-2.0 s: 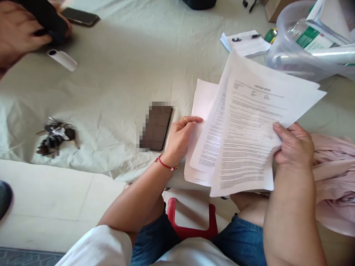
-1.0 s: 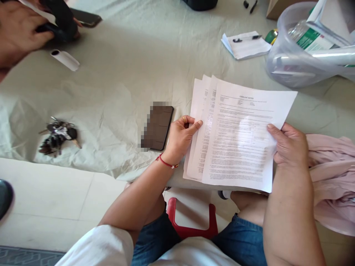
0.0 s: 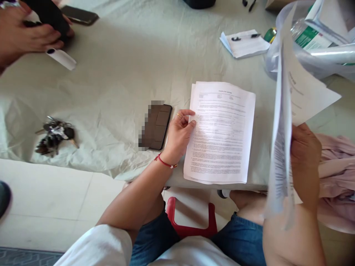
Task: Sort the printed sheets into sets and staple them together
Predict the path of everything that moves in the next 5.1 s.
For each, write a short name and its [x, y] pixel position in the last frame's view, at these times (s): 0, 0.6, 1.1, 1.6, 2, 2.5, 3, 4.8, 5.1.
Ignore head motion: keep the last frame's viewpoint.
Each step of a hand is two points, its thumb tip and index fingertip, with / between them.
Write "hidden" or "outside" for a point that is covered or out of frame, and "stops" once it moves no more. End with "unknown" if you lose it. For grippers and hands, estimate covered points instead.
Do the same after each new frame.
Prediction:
stack of printed paper sheets: [233, 133] [241, 137] [239, 136] [234, 139] [241, 134] [244, 134] [234, 133] [279, 90] [287, 86]
left hand: [201, 121]/[194, 116] [198, 124]/[198, 121] [199, 120]/[198, 121] [203, 117]/[197, 121] [203, 120]/[195, 118] [200, 120]/[192, 112] [198, 120]/[195, 117] [223, 145]/[209, 124] [225, 143]/[216, 138]

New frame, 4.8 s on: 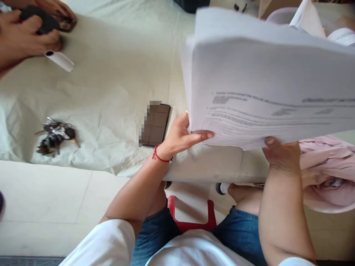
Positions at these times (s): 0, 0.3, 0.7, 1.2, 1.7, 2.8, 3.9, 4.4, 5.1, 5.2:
stack of printed paper sheets: [263, 89] [271, 86] [273, 82] [278, 78] [275, 81] [262, 98] [235, 121] [233, 128] stops
left hand: [219, 138]/[206, 121] [220, 138]/[212, 134] [213, 125]/[208, 127] [167, 123]/[150, 105] [165, 125]/[153, 105] [133, 136]/[146, 130] [164, 134]/[152, 112] [157, 129]/[150, 111] [153, 121]/[137, 107] [149, 120]/[143, 113]

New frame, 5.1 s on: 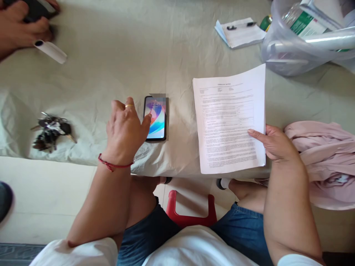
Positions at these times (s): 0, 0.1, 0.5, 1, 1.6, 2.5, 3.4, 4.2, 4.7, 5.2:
left hand: [149, 115]/[132, 100] [145, 114]/[139, 107] [142, 125]/[158, 124] [142, 127]/[154, 124] [122, 117]/[129, 113] unknown

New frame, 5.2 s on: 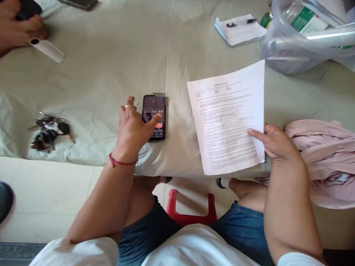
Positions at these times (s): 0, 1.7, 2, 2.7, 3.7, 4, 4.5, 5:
stack of printed paper sheets: [229, 120] hidden [251, 88] [227, 140] [223, 135] [232, 134] [231, 134] [225, 133]

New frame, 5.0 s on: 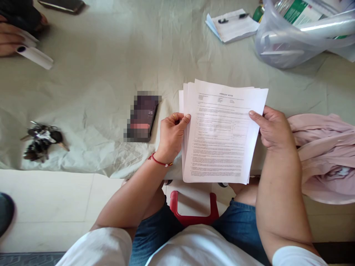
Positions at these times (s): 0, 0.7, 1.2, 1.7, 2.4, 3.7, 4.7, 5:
stack of printed paper sheets: [221, 133] [225, 131] [233, 124] [230, 132] [222, 131] [239, 125] [219, 131] [221, 131]
left hand: [194, 113]/[187, 122] [191, 110]/[185, 118] [192, 114]/[183, 114] [197, 120]/[193, 119] [193, 112]/[188, 121] [198, 119]/[191, 119] [193, 110]/[181, 122] [188, 107]/[182, 120]
right hand: [247, 110]/[249, 107] [254, 106]/[258, 104] [266, 103]/[270, 99] [257, 107]/[260, 102] [251, 105]/[253, 103] [268, 103]/[271, 100] [250, 105]/[253, 106] [250, 106]/[254, 107]

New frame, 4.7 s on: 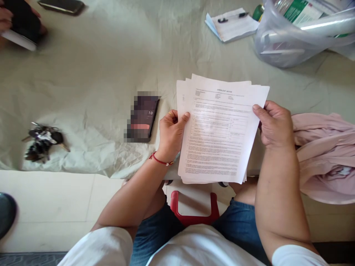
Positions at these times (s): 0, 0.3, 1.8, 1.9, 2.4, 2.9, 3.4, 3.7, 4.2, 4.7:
stack of printed paper sheets: [219, 131] [221, 131] [224, 133] [224, 131] [220, 132] [229, 131] [232, 133] [226, 131] [220, 134] [217, 135]
left hand: [192, 110]/[180, 122] [187, 107]/[182, 120] [189, 107]/[186, 120] [190, 108]/[187, 118] [191, 110]/[186, 119] [192, 111]/[185, 118] [195, 115]/[178, 105] [193, 115]/[186, 113] [185, 105]/[184, 116] [196, 114]/[189, 117]
right hand: [250, 105]/[253, 105] [250, 105]/[254, 107] [252, 104]/[256, 105] [251, 104]/[256, 105] [251, 103]/[254, 106] [263, 100]/[267, 106] [264, 100]/[266, 105] [261, 101]/[262, 105] [252, 99]/[253, 107] [244, 105]/[253, 101]

